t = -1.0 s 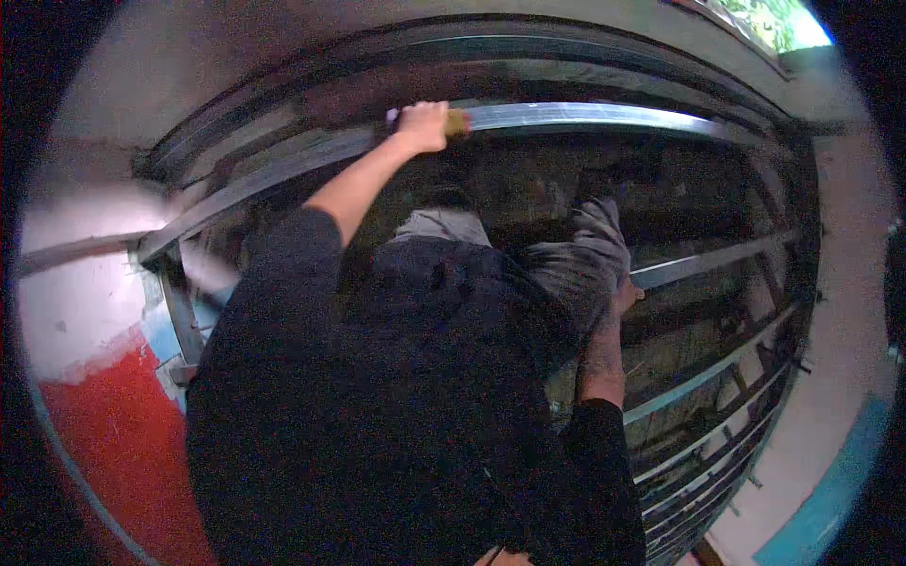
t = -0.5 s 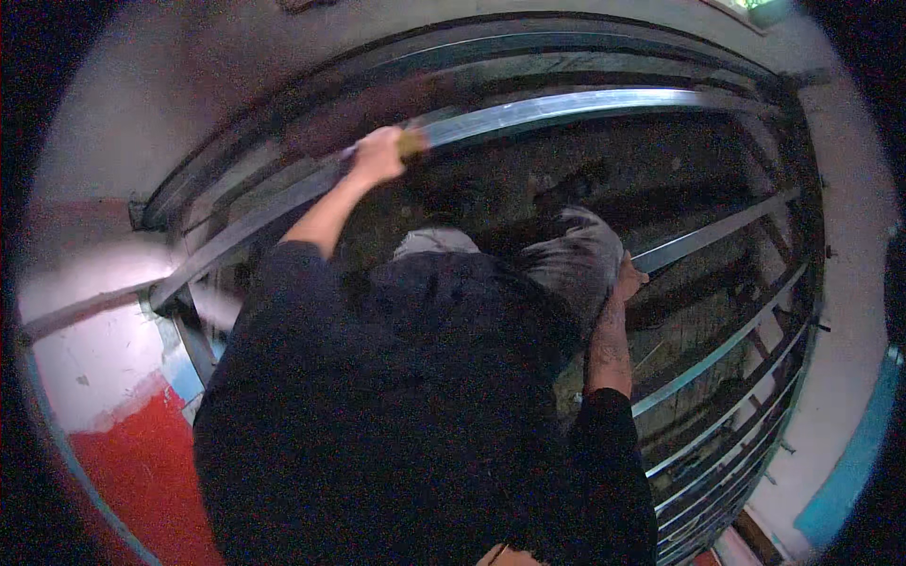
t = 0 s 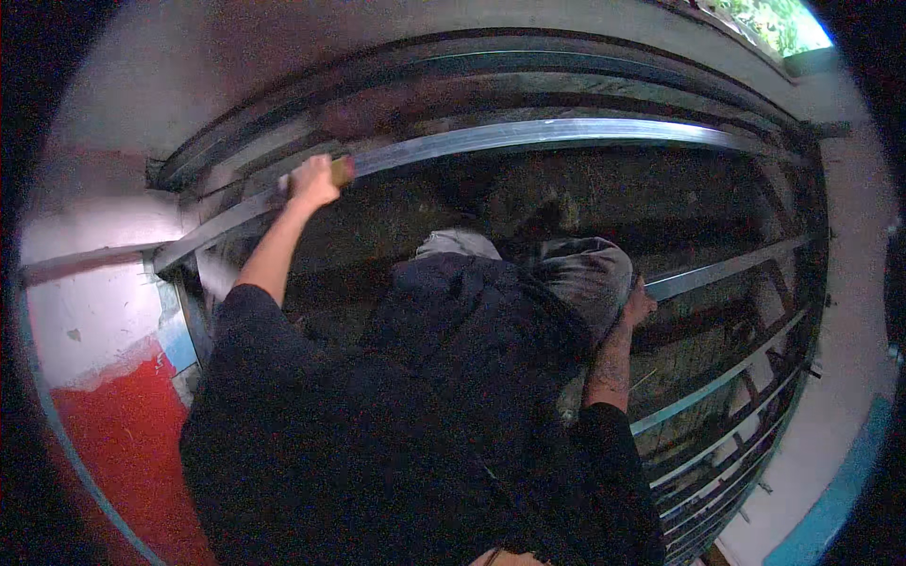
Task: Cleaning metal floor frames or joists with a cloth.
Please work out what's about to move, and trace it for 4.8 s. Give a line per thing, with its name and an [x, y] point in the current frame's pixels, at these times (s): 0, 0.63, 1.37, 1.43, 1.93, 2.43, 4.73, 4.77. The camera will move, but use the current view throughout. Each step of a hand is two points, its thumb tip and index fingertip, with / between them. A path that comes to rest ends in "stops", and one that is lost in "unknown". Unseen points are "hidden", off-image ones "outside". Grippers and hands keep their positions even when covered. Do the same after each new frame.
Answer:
orange and purple cleaning cloth: [337, 173] [461, 142] [453, 143] [495, 136] [565, 130] [323, 182] [394, 159] [406, 162]
left hand: [333, 185]/[329, 163] [450, 159]/[456, 133] [451, 150]/[452, 133] [494, 144]/[496, 127] [559, 138]/[558, 118] [318, 199]/[319, 175] [393, 172]/[393, 148] [403, 168]/[403, 145]
right hand: [637, 287]/[652, 288] [628, 283]/[646, 291] [630, 276]/[643, 305] stops

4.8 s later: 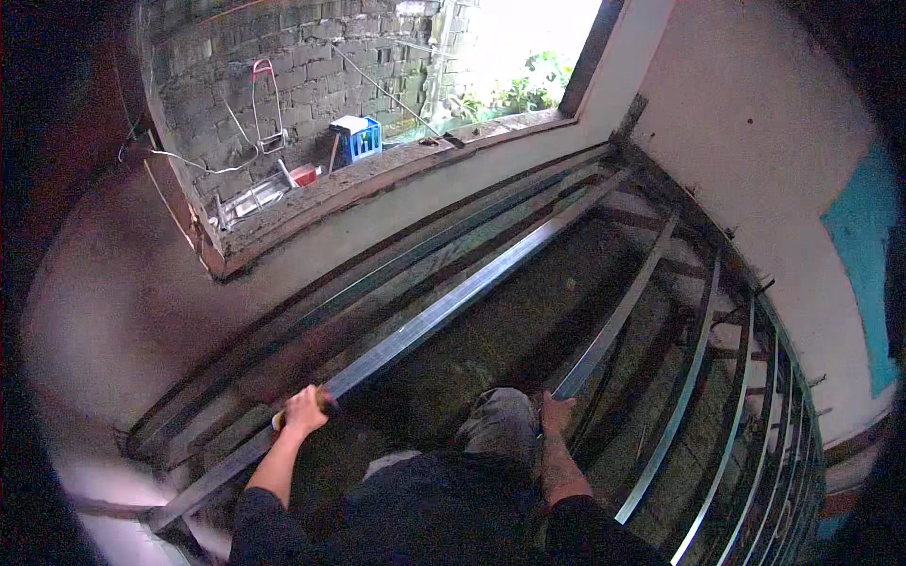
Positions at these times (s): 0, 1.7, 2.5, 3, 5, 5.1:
orange and purple cleaning cloth: [321, 405] [372, 367] [374, 355] [315, 407] [399, 331] [399, 327]
left hand: [322, 410]/[313, 392] [371, 373]/[367, 358] [378, 363]/[368, 348] [316, 412]/[309, 400] [406, 339]/[401, 324] [412, 333]/[407, 321]

